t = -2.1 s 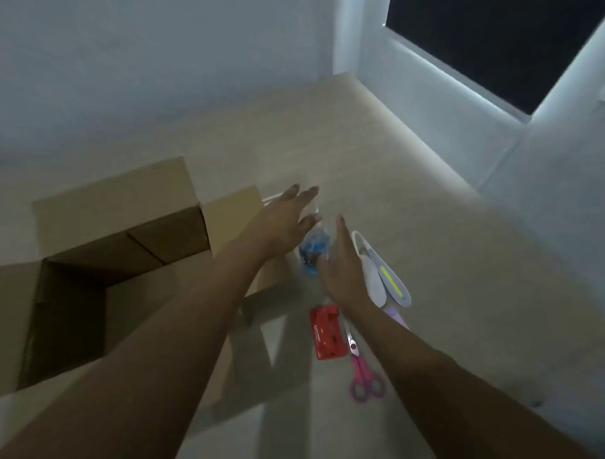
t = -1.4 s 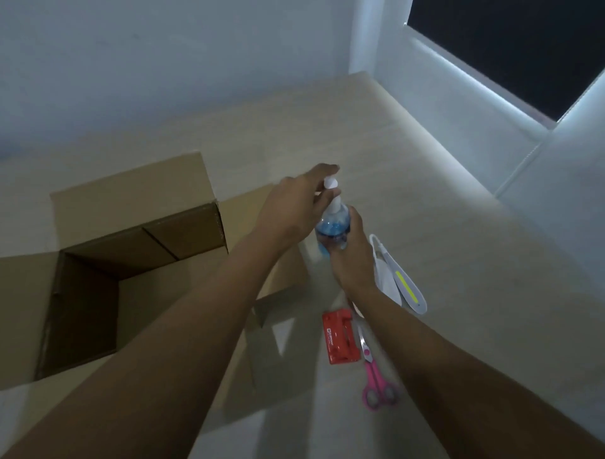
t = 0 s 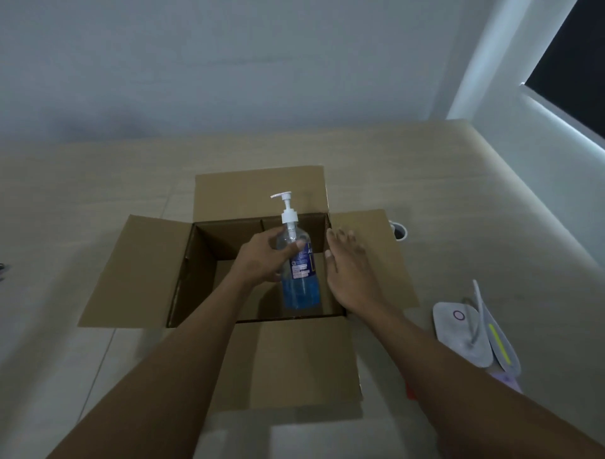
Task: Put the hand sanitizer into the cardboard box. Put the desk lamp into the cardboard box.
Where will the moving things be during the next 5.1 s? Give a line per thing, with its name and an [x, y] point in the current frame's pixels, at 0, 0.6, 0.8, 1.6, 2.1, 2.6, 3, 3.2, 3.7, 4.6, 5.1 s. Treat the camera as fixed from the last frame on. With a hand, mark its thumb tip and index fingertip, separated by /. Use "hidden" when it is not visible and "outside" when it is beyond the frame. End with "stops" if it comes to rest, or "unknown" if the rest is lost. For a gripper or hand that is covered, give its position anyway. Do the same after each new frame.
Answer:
blue hand sanitizer pump bottle: [298, 268] [312, 298] [314, 305] [320, 292] stops
white desk lamp: [467, 331] [467, 331] [467, 331] [467, 331] [467, 331] [461, 336] [462, 329] [484, 299] [437, 166] [236, 271] [236, 274]
left hand: [302, 241]/[287, 227] [316, 271]/[313, 275] [314, 281]/[314, 287] [338, 224]/[329, 231] [505, 250]/[480, 226] [507, 315]/[482, 279] [483, 313]/[485, 278] [499, 284]/[503, 246] [466, 93]/[471, 99] [221, 245]/[232, 249] [222, 247]/[236, 244]
right hand: [328, 251]/[331, 226] [313, 256]/[328, 237] [313, 255]/[327, 236] [366, 247]/[380, 223] [527, 293]/[554, 270] [480, 329]/[499, 314] [470, 336]/[488, 326] [489, 308]/[514, 295] [441, 178]/[480, 162] [273, 265]/[264, 268] [268, 272]/[259, 270]

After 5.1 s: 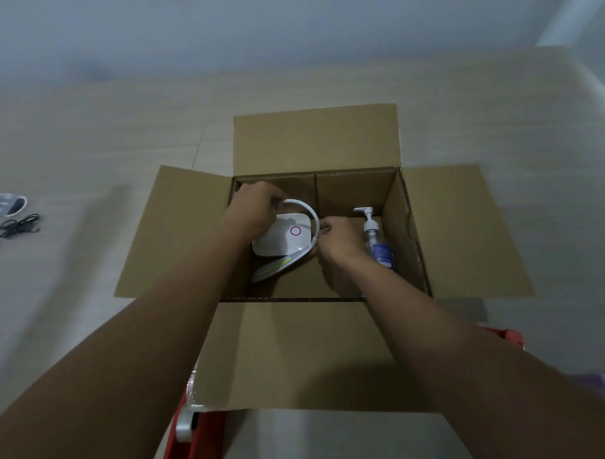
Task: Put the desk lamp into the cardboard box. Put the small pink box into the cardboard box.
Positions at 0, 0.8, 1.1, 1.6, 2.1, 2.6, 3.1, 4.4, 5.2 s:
white desk lamp: [285, 237] [293, 246] stops
small pink box: [591, 383] [591, 383] [591, 383] outside outside [583, 208] [351, 215] [336, 282] [344, 282]
left hand: [268, 205]/[283, 201] [360, 173]/[335, 145] [510, 233]/[474, 189] [448, 314]/[424, 271] [443, 315]/[423, 270] [360, 300]/[339, 264] [335, 238]/[339, 156] [333, 271]/[337, 266] [530, 268]/[508, 230]
right hand: [321, 235]/[310, 232] [473, 204]/[504, 155] outside outside outside [579, 229]/outside [342, 235]/[356, 191] [399, 244]/[400, 198] [592, 299]/outside

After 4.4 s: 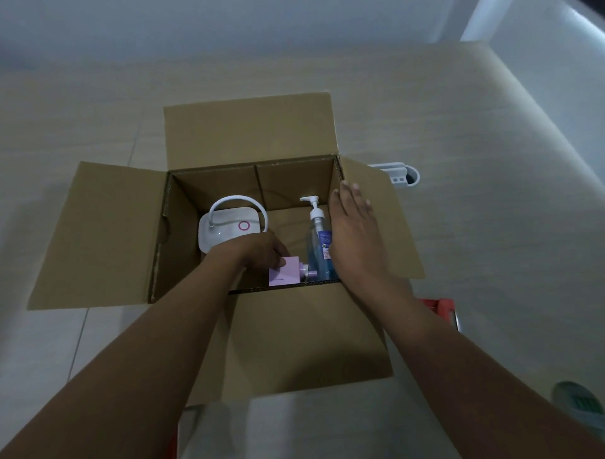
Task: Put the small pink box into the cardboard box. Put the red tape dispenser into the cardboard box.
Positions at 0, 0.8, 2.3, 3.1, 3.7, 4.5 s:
small red tape dispenser: [440, 309] [440, 309] [481, 327] [266, 214] [294, 223] [295, 222]
left hand: [282, 260]/[287, 256] [441, 238]/[425, 206] [501, 327]/[502, 292] [262, 206]/[257, 186] [299, 209]/[302, 212] [297, 222]/[296, 224]
right hand: [339, 228]/[337, 184] [496, 262]/[520, 218] [467, 381]/[474, 341] [376, 244]/[385, 202] [354, 258]/[366, 209] [345, 247]/[362, 198]

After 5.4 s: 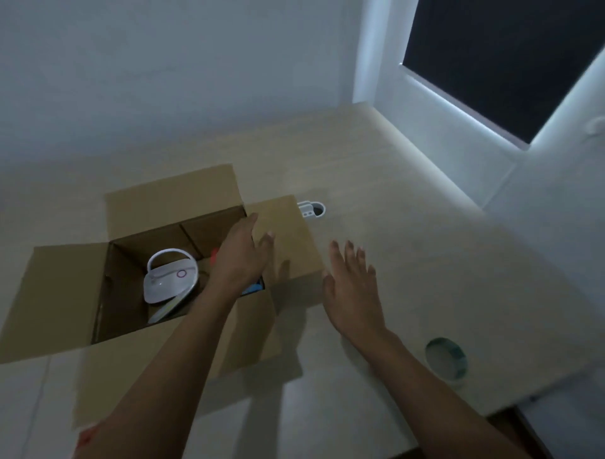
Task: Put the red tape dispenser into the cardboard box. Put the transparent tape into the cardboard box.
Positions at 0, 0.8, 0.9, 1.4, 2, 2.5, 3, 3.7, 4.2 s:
roll of transparent tape: [445, 360] [445, 360] [445, 358] [425, 316] [206, 256] [147, 301] [160, 314] [155, 313] [155, 313]
left hand: [272, 229]/[259, 212] [287, 287]/[264, 273] [287, 295]/[263, 278] [276, 297]/[257, 277] [149, 309]/[148, 303] [130, 316]/[128, 331] [128, 317]/[127, 329] [129, 317]/[134, 334] [210, 305]/[210, 307]
right hand: [329, 272]/[335, 240] [418, 366]/[455, 331] [419, 365]/[453, 331] [401, 328]/[427, 293] [196, 276]/[222, 219] [132, 325]/[145, 289] [174, 313]/[153, 310] [170, 294]/[164, 266] [310, 243]/[315, 223]

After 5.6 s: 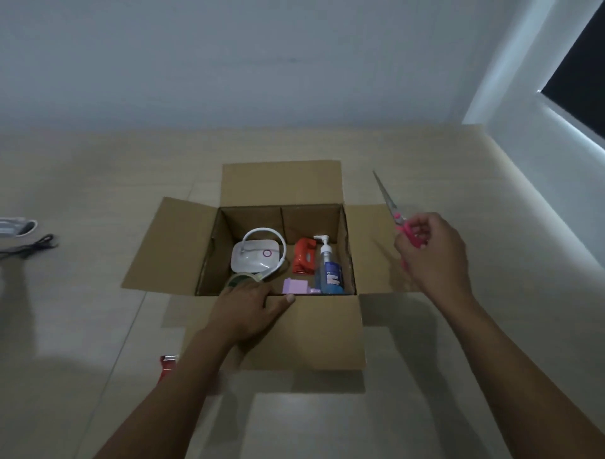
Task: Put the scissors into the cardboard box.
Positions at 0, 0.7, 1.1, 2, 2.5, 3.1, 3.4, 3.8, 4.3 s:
pink-handled scissors: [402, 222] [280, 269] [276, 277] [341, 338] stops
brown cardboard box: [279, 256] [279, 256] [279, 256] [281, 255] [309, 268] [341, 324] [343, 330] stops
left hand: [290, 294]/[271, 299] [281, 299]/[259, 301] [282, 297]/[265, 290] [225, 260]/[213, 240] [244, 273]/[231, 252] [271, 332]/[252, 303] [270, 335]/[251, 306] [268, 333]/[251, 305] [196, 312]/[183, 305]
right hand: [397, 232]/[404, 229] [287, 272]/[284, 265] [287, 272]/[278, 266] [345, 262]/[356, 234] [375, 278]/[383, 248] [424, 336]/[430, 299] [426, 340]/[435, 303] [426, 339]/[436, 306] [505, 316]/[498, 316]

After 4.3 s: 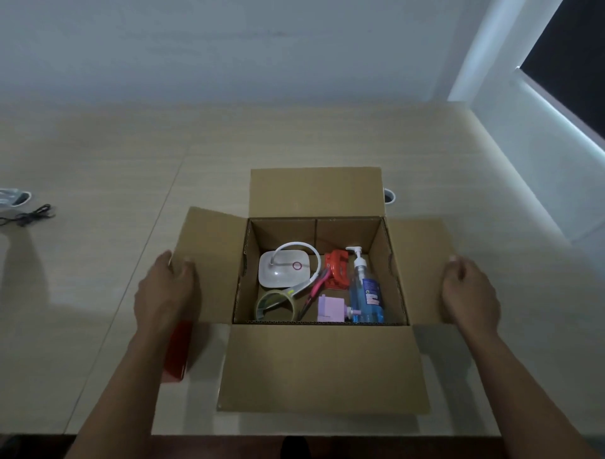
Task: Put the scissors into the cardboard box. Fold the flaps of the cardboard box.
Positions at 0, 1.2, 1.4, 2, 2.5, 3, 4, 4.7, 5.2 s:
left hand: [187, 258]/[175, 255] [273, 221]/[252, 201] [266, 223]/[260, 214] [263, 238]/[259, 225] [260, 248]/[264, 242] [244, 333]/[252, 253] [253, 272]/[249, 239] [284, 256]/[266, 232] [282, 256]/[263, 234]
right hand: [456, 260]/[454, 263] [357, 270]/[349, 251] [357, 270]/[349, 253] [357, 270]/[356, 260] [374, 261]/[367, 244] [378, 253]/[369, 242] [393, 241]/[379, 235] [378, 256]/[377, 234] [369, 252]/[369, 236]

